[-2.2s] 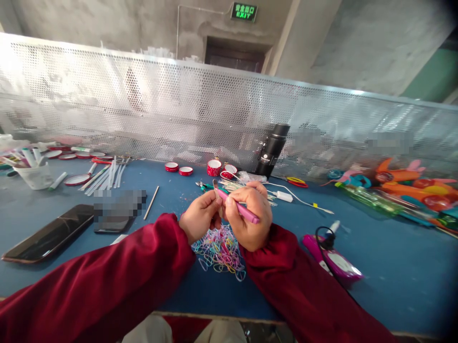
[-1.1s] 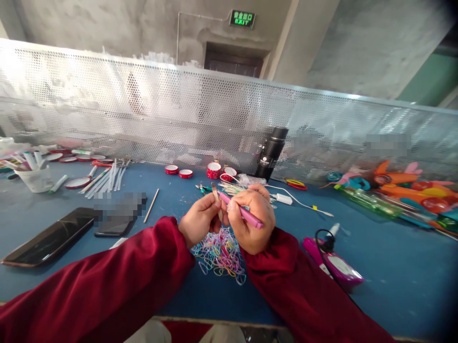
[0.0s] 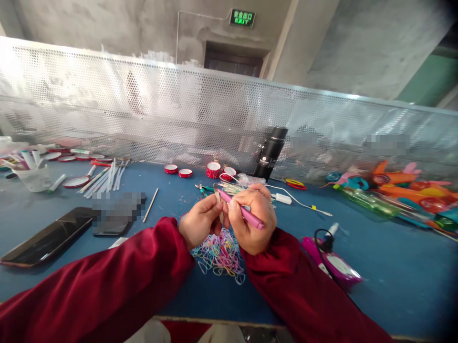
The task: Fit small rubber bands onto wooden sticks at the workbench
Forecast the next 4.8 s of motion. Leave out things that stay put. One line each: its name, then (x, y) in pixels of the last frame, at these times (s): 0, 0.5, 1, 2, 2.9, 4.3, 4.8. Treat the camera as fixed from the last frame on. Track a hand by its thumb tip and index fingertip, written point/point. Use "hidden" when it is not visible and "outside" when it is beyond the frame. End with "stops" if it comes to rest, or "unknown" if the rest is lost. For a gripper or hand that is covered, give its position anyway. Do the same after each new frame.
pink marker pen: (240, 210) (240, 210) (240, 210) (239, 211) (239, 211) (240, 212) (252, 191)
right hand: (234, 202)/(235, 207) (234, 203)/(236, 207) (233, 203)/(235, 207) (232, 203)/(234, 206) (232, 202)/(234, 206) (231, 203)/(234, 206) (238, 194)/(233, 182)

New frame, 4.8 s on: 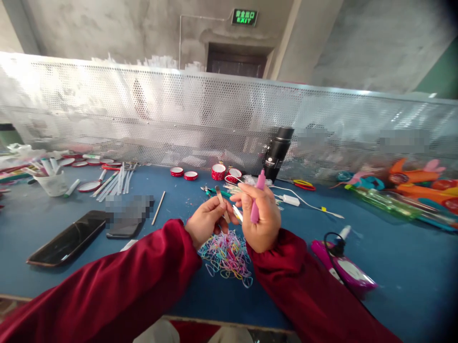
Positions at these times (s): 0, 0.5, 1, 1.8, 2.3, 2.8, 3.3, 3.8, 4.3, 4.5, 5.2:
pink marker pen: (258, 196) (238, 197) (249, 201) (250, 204) (250, 207) (249, 210) (245, 214) stops
small flat wooden stick: (223, 207) (214, 197) (216, 197) (222, 209) (223, 213) (222, 209) stops
left hand: (231, 201)/(230, 211) (221, 191)/(223, 202) (224, 193)/(225, 206) (231, 205)/(230, 210) (233, 208)/(233, 213) (232, 206)/(232, 215) (236, 207)/(233, 218) stops
right hand: (244, 199)/(239, 187) (217, 211)/(221, 192) (231, 208)/(233, 189) (238, 199)/(240, 196) (239, 201)/(240, 203) (238, 204)/(240, 205) (235, 207)/(238, 212) stops

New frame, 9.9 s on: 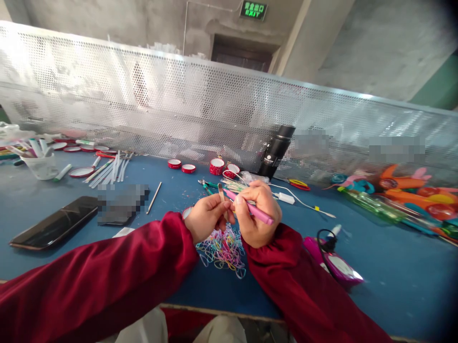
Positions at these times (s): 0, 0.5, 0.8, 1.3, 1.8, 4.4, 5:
pink marker pen: (249, 208) (247, 211) (246, 210) (247, 209) (246, 209) (201, 159) (252, 209)
small flat wooden stick: (223, 200) (222, 200) (222, 200) (223, 199) (222, 199) hidden (223, 209)
left hand: (236, 200)/(231, 210) (236, 197)/(230, 213) (237, 198)/(230, 214) (238, 198)/(230, 214) (236, 198)/(229, 215) (228, 204)/(234, 213) (233, 207)/(233, 219)
right hand: (239, 199)/(241, 204) (236, 202)/(237, 205) (236, 202)/(237, 205) (238, 200)/(239, 204) (237, 200)/(239, 205) (187, 159)/(186, 161) (240, 204)/(241, 203)

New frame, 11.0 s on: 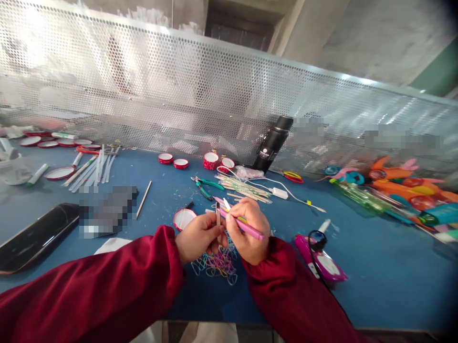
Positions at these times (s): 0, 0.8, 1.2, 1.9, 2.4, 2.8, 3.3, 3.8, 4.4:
pink marker pen: (241, 225) (242, 224) (242, 224) (242, 225) (244, 224) (248, 220) (248, 213) (247, 210) (244, 209)
small flat wooden stick: (218, 222) (219, 223) (218, 223) (218, 223) (219, 222) (220, 223) (222, 215) (226, 220) (226, 217)
left hand: (230, 227)/(226, 233) (230, 226)/(225, 232) (230, 226)/(225, 233) (231, 225)/(228, 230) (231, 224)/(227, 230) (231, 223)/(229, 229) (229, 214)/(227, 229) (232, 226)/(238, 240) (235, 226)/(235, 241)
right hand: (230, 216)/(231, 219) (231, 216)/(231, 218) (231, 215)/(233, 218) (232, 216)/(233, 219) (234, 215)/(236, 218) (238, 211)/(236, 207) stops

